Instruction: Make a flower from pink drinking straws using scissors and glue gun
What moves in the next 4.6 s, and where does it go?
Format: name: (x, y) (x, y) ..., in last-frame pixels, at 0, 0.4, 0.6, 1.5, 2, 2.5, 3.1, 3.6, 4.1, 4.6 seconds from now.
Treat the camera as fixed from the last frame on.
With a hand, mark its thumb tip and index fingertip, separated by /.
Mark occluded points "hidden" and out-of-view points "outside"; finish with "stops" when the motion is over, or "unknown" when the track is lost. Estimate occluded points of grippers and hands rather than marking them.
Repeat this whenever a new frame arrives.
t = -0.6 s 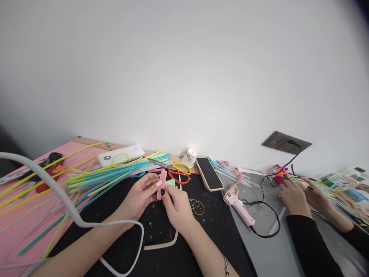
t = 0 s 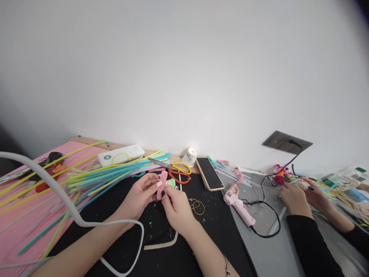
bundle of short pink straws: (162, 185) (162, 186) (163, 186) (170, 187) (165, 187) (162, 186) (167, 186) (164, 191) (162, 188) (160, 187)
left hand: (164, 182)/(159, 179) (165, 184)/(160, 180) (165, 184)/(162, 181) (168, 189)/(167, 188) (167, 189)/(168, 185) (165, 187)/(166, 187) (163, 183)/(165, 183) (166, 182)/(170, 183) (166, 185)/(167, 175) (166, 184)/(166, 182)
right hand: (165, 195)/(161, 203) (165, 197)/(160, 203) (169, 190)/(171, 201) (178, 179)/(179, 184) (174, 181)/(176, 185) (169, 186)/(168, 186) (173, 182)/(171, 184) (175, 183)/(169, 182) (219, 171)/(215, 167) (233, 196)/(238, 188)

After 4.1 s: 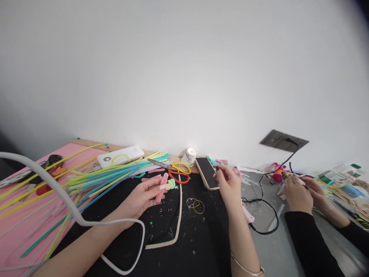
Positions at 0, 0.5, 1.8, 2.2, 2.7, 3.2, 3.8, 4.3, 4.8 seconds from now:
pink hot glue gun: (244, 211) (233, 198) (217, 185) (192, 194) (192, 194) (190, 198) (186, 204) (185, 205) (190, 199)
left hand: (166, 185)/(167, 175) (166, 184)/(166, 182) (162, 180)/(164, 177) (167, 186)/(169, 184) (167, 186)/(169, 186) (166, 185)/(169, 179) (166, 184)/(168, 177) (166, 184)/(167, 176) (167, 186)/(169, 184)
right hand: (218, 170)/(214, 167) (232, 194)/(237, 187) (207, 190)/(202, 183) (186, 203)/(180, 192) (186, 203)/(181, 193) (184, 207)/(177, 198) (184, 216)/(178, 211) (184, 218)/(177, 213) (185, 209)/(176, 197)

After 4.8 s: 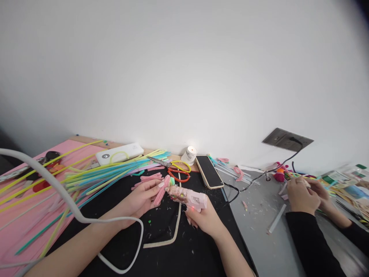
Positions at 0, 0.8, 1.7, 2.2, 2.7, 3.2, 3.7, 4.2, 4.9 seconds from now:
pink hot glue gun: (190, 198) (192, 196) (185, 205) (190, 198) (192, 196) (186, 204) (207, 196) (243, 198) (240, 211)
right hand: (184, 209)/(175, 195) (186, 205)/(179, 195) (183, 219)/(177, 215) (185, 209)/(176, 196) (185, 207)/(179, 197) (184, 218)/(182, 216) (203, 206)/(194, 196) (242, 208)/(243, 198) (240, 217)/(242, 211)

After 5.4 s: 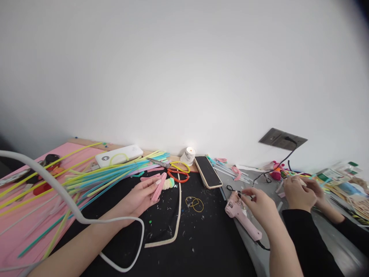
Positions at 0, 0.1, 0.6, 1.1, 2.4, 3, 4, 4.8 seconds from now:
bundle of short pink straws: (159, 189) (158, 188) (158, 187) hidden (155, 179) (154, 178) (155, 182) (163, 182)
right hand: (241, 196)/(240, 194) (238, 190)/(235, 188) (232, 174)/(231, 173) (186, 168)/(183, 172) (170, 178)/(162, 172) (165, 184)/(156, 177) (163, 185)/(162, 184) (171, 172)/(173, 177)

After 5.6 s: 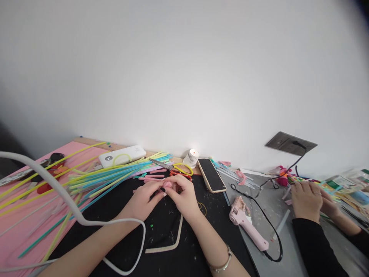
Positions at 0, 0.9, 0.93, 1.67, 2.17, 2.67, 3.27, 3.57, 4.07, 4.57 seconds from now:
bundle of short pink straws: (166, 186) (164, 194) (164, 194) (160, 190) (157, 188) (157, 189) (159, 191) (159, 191) (158, 190) (157, 189)
pink hot glue gun: (245, 221) (245, 221) (245, 221) (242, 217) (242, 211) (227, 198) (187, 194) (188, 194) (182, 201) (179, 207)
left hand: (165, 192)/(171, 187) (169, 195)/(164, 201) (169, 194)/(167, 199) (166, 181)/(170, 184) (163, 178)/(168, 177) (162, 179)/(166, 178) (165, 182)/(167, 178) (166, 185)/(167, 181) (166, 181)/(168, 178) (162, 180)/(165, 176)
right hand: (165, 187)/(163, 182) (170, 184)/(163, 178) (172, 182)/(165, 176) (248, 224)/(244, 208) (245, 222)/(247, 214) (222, 203)/(218, 195) (184, 204)/(189, 207) (185, 203)/(185, 202) (182, 210)/(190, 213) (181, 217)/(188, 219)

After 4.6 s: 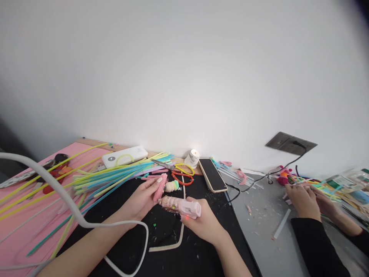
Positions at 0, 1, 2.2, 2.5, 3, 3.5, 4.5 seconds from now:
bundle of short pink straws: (160, 189) (161, 194) (161, 195) (161, 195) (161, 196) (161, 196) (161, 191)
pink hot glue gun: (182, 206) (189, 195) (191, 194) (188, 200) (190, 196) (192, 195) (182, 209)
left hand: (164, 180)/(167, 176) (169, 184)/(171, 181) (169, 185)/(172, 183) (169, 184)/(172, 183) (169, 185)/(171, 183) (169, 186)/(171, 183) (168, 184)/(169, 180)
right hand: (183, 216)/(191, 218) (187, 205)/(188, 206) (188, 203)/(188, 203) (187, 208)/(188, 210) (188, 205)/(187, 206) (188, 205)/(187, 204) (183, 220)/(190, 221)

